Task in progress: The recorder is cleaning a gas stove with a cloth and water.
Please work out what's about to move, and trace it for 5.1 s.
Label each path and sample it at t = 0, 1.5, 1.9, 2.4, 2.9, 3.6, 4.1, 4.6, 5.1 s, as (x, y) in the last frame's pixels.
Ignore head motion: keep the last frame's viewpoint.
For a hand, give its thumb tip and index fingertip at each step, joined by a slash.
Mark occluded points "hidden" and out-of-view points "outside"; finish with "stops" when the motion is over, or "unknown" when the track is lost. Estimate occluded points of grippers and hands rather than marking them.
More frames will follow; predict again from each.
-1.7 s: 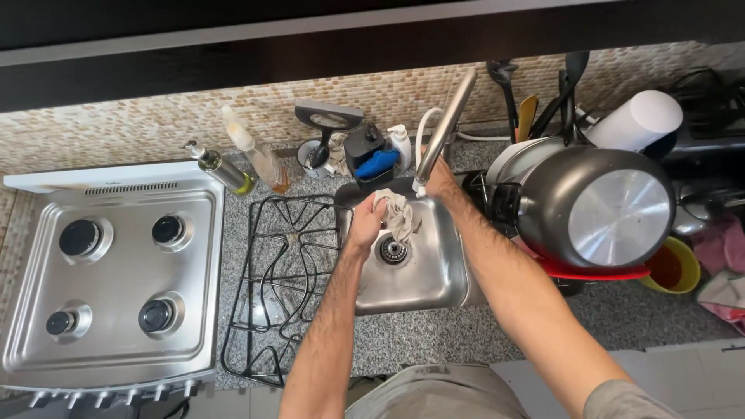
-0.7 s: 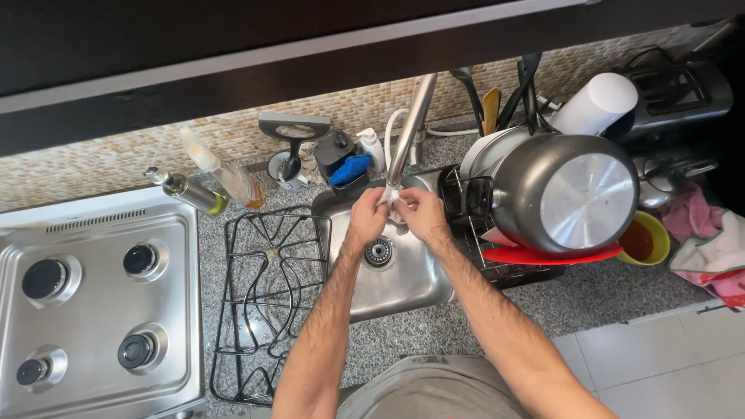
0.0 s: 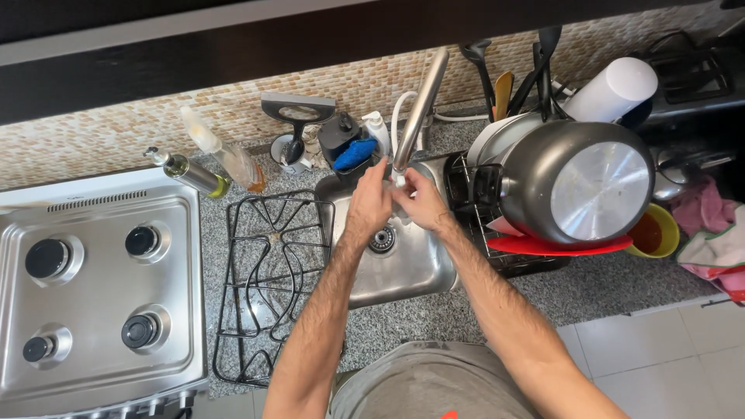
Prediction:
light grey cleaning cloth: (398, 192) (391, 193) (395, 198) (387, 202) (377, 215) (382, 193) (373, 202) (391, 197) (387, 200)
left hand: (385, 194)/(386, 160) (380, 166)/(381, 162) (389, 182)/(386, 184) (375, 164)/(377, 167) (388, 180)/(391, 182) (344, 144)/(351, 145) (324, 153)/(331, 154) (407, 198)/(393, 187) (380, 168)/(383, 166)
right hand: (391, 192)/(397, 187) (400, 188)/(400, 190) (404, 181)/(401, 188) (409, 199)/(408, 202) (387, 197)/(390, 190) (407, 207)/(423, 209) (420, 209)/(415, 208) (402, 183)/(395, 186) (376, 209)/(385, 185)

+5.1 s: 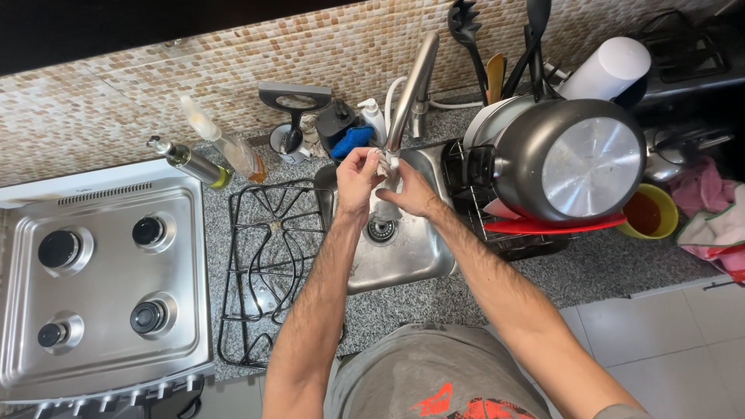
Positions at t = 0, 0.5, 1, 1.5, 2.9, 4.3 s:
light grey cleaning cloth: (385, 186) (378, 169) (372, 197) (385, 225) (400, 229) (417, 233)
left hand: (377, 154)/(380, 152) (343, 124)/(346, 123) (346, 160)/(351, 158) (378, 216)/(381, 219) (382, 235)/(380, 236) (382, 217)/(403, 204)
right hand: (375, 196)/(384, 172) (381, 204)/(389, 194) (382, 214)/(381, 221) (392, 192)/(366, 210) (405, 252)/(404, 226) (409, 227)/(403, 233)

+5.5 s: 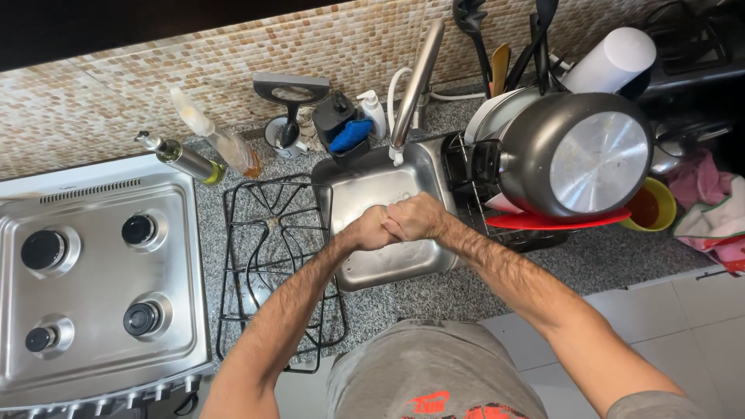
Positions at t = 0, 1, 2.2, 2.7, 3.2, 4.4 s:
left hand: (400, 241)/(396, 241) (390, 219)/(409, 209) (388, 226)/(386, 231) (402, 237)/(394, 238) (393, 233)/(387, 228) (402, 221)/(390, 225)
right hand: (388, 221)/(398, 217) (401, 196)/(407, 217) (376, 224)/(392, 215) (379, 232)/(391, 214) (385, 216)/(397, 220) (399, 209)/(405, 233)

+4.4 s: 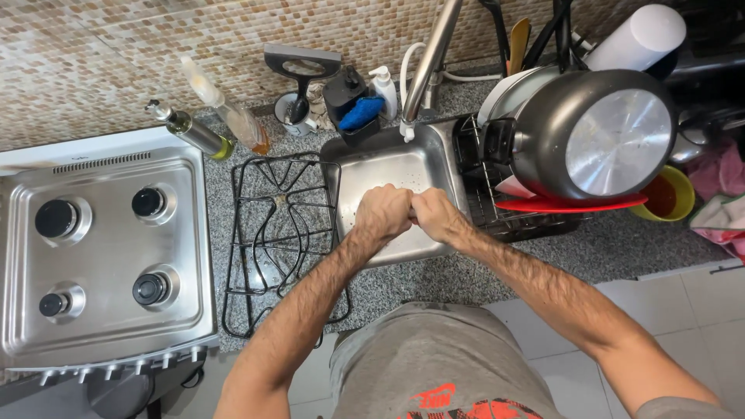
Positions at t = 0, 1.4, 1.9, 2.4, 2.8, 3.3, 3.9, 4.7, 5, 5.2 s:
light grey cleaning cloth: (412, 213) (398, 183) (390, 190) (403, 209) (401, 216) (375, 224) (332, 241) (255, 260) (225, 276) (191, 297)
left hand: (413, 211)/(401, 215) (398, 167)/(395, 182) (359, 200)/(353, 173) (394, 207)/(384, 202) (391, 211)/(391, 205) (350, 206)/(355, 211) (302, 214)/(316, 223) (231, 249)/(241, 247) (163, 275)/(183, 271) (124, 304)/(153, 300)
right hand: (411, 199)/(416, 224) (401, 172)/(416, 192) (406, 185)/(418, 193) (412, 218)/(412, 205) (395, 228)/(406, 210) (429, 201)/(410, 194) (337, 242)/(333, 235) (262, 267)/(263, 246) (246, 259)/(248, 231) (199, 262)/(206, 235)

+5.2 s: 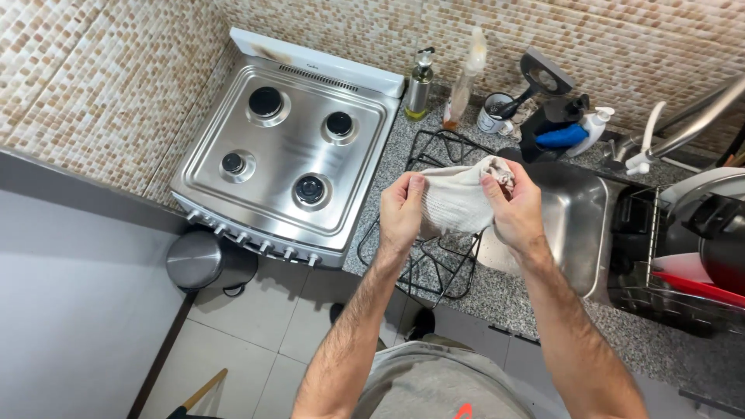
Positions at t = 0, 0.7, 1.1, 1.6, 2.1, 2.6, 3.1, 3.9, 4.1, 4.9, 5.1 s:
light grey cleaning cloth: (458, 199) (245, 208) (208, 210) (200, 208) (166, 201) (178, 153) (193, 114) (259, 115) (216, 114) (193, 173) (195, 180)
left hand: (418, 175)/(433, 185) (221, 167)/(237, 179) (160, 165)/(167, 174) (162, 207)/(166, 190) (162, 215)/(145, 184) (148, 199)/(135, 164) (139, 218)/(135, 195) (158, 220)/(166, 208) (155, 223)/(163, 212) (122, 249)/(132, 236) (134, 247)/(146, 236)
right hand: (483, 176)/(489, 162) (302, 188)/(312, 169) (250, 198)/(258, 183) (223, 193)/(233, 179) (165, 216)/(189, 188) (177, 150)/(187, 134) (196, 111)/(193, 96) (263, 123)/(261, 105) (221, 123)/(219, 108) (186, 184)/(189, 174) (181, 190)/(192, 182)

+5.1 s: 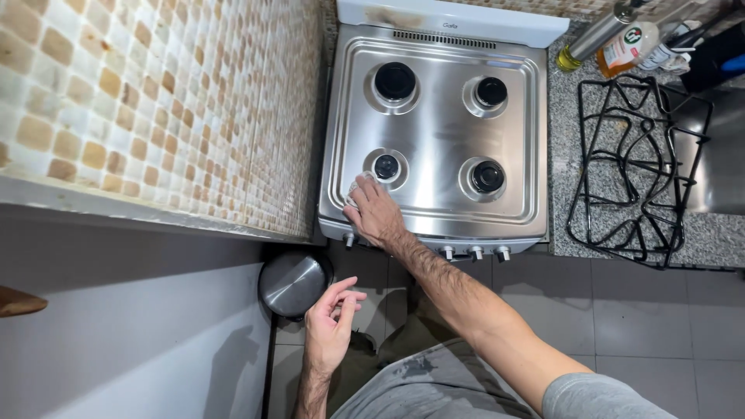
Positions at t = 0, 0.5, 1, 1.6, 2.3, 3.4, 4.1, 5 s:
light grey cleaning cloth: (359, 191) (485, 216) (527, 235) (390, 223) (452, 151) (453, 128) (539, 44) (501, 42)
left hand: (354, 302)/(355, 282) (392, 301)/(394, 284) (375, 314)/(377, 297) (363, 310)/(368, 295) (362, 318)/(366, 302) (360, 306)/(359, 289) (368, 302)/(362, 288) (369, 290)/(364, 276)
right hand: (346, 208)/(352, 194) (479, 225)/(479, 220) (524, 232)/(528, 227) (381, 240)/(381, 226) (451, 157)/(461, 129) (451, 135)/(449, 125) (534, 46)/(547, 34) (502, 51)/(521, 30)

